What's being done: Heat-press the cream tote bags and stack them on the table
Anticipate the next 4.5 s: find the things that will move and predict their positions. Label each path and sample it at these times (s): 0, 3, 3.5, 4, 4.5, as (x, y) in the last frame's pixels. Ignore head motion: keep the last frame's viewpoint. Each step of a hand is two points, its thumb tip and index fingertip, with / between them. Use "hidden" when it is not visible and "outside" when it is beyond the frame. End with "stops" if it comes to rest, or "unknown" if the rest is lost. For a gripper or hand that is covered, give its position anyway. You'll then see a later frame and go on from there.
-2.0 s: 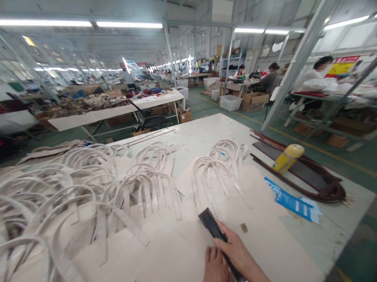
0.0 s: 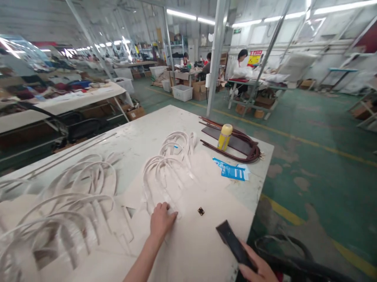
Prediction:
black handheld tool with hose: (236, 246) outside (173, 250) (200, 245) (200, 241)
cream tote bag: (197, 231) (196, 262) (192, 266) (187, 267) (188, 271)
left hand: (169, 214)/(164, 211) outside outside outside/(181, 259) outside/(181, 265)
right hand: (243, 263)/(237, 241) outside (166, 271)/(170, 237) (195, 257)/(195, 235) (195, 247)/(195, 225)

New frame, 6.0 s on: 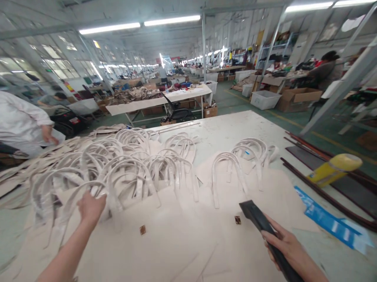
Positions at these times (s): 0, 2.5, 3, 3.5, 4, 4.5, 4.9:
black handheld tool with hose: (263, 227) (249, 215) (273, 227) outside (242, 275) (294, 280) outside
cream tote bag: (138, 247) (168, 213) stops
cream tote bag: (238, 231) hidden (276, 251) (284, 251) (293, 252) (288, 256) (285, 252)
right hand: (258, 231)/(258, 215) (238, 210)/(238, 200) (264, 231)/(267, 216) outside outside/(229, 254) unknown

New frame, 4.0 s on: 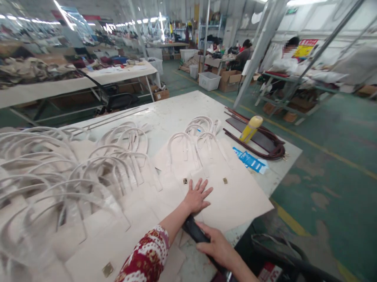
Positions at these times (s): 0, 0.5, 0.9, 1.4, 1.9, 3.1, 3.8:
black handheld tool with hose: (199, 236) (232, 216) (254, 203) (243, 185) (250, 178) (258, 199) (254, 211)
cream tote bag: (230, 197) (225, 202) (222, 201) (223, 205) (223, 202) (229, 206) (229, 220)
left hand: (206, 206)/(208, 190) (191, 204)/(196, 190) (214, 214)/(214, 195) (214, 224)/(215, 201) (212, 223)/(214, 202) (210, 209)/(214, 208) (214, 224)/(215, 223)

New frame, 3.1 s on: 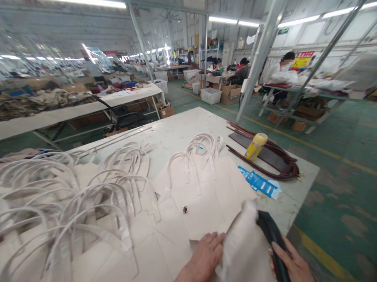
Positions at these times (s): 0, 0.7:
black handheld tool with hose: (274, 239) (271, 259)
cream tote bag: (239, 249) (241, 267)
left hand: (215, 253)/(220, 251) (222, 273)/(223, 270)
right hand: (269, 245)/(272, 234) (265, 262)/(261, 241)

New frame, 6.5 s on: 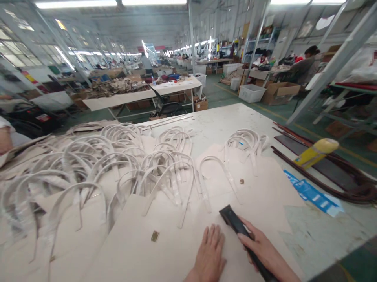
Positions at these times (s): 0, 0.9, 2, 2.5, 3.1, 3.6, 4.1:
black handheld tool with hose: (240, 229) (230, 233) (210, 221) (256, 215) (264, 206) (273, 202) (342, 254)
cream tote bag: (230, 247) (231, 250) hidden (239, 235) (240, 236) (241, 235) (242, 212)
left hand: (220, 259)/(220, 238) (212, 258)/(217, 255) unknown
right hand: (237, 237)/(235, 220) (227, 239)/(228, 224) (200, 221)/(199, 209) (248, 215)/(252, 209) (256, 197)/(255, 195) (263, 193)/(262, 194) (327, 246)/(329, 240)

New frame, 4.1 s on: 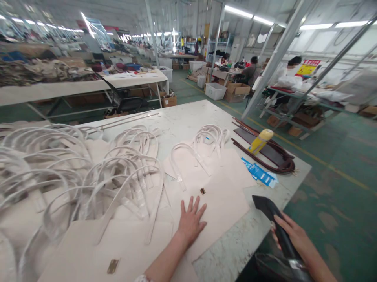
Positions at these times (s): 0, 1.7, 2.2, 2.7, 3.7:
black handheld tool with hose: (277, 221) hidden hidden (220, 245) (182, 255)
cream tote bag: (209, 208) (208, 202) (216, 223) (218, 234) (216, 235)
left hand: (203, 225)/(202, 207) (171, 178)/(166, 178) (198, 228)/(200, 224) (210, 273)/(212, 268) (211, 270)/(216, 254)

